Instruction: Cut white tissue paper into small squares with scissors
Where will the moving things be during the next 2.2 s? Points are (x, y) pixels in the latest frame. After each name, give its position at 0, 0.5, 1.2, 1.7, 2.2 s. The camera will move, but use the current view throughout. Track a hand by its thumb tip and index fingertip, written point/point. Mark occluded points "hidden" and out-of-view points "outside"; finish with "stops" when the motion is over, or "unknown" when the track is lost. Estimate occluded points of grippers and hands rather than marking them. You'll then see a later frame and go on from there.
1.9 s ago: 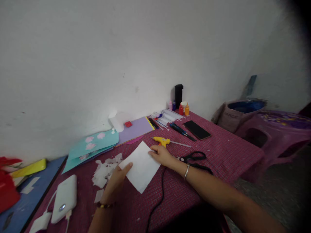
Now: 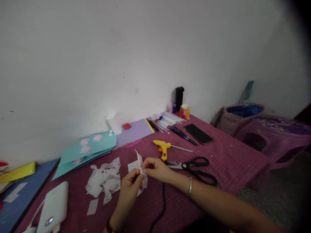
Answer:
left hand: (145, 174)/(145, 177) (139, 172)/(140, 176) stops
right hand: (144, 173)/(144, 171) (145, 170)/(140, 172) (145, 171)/(139, 176) stops

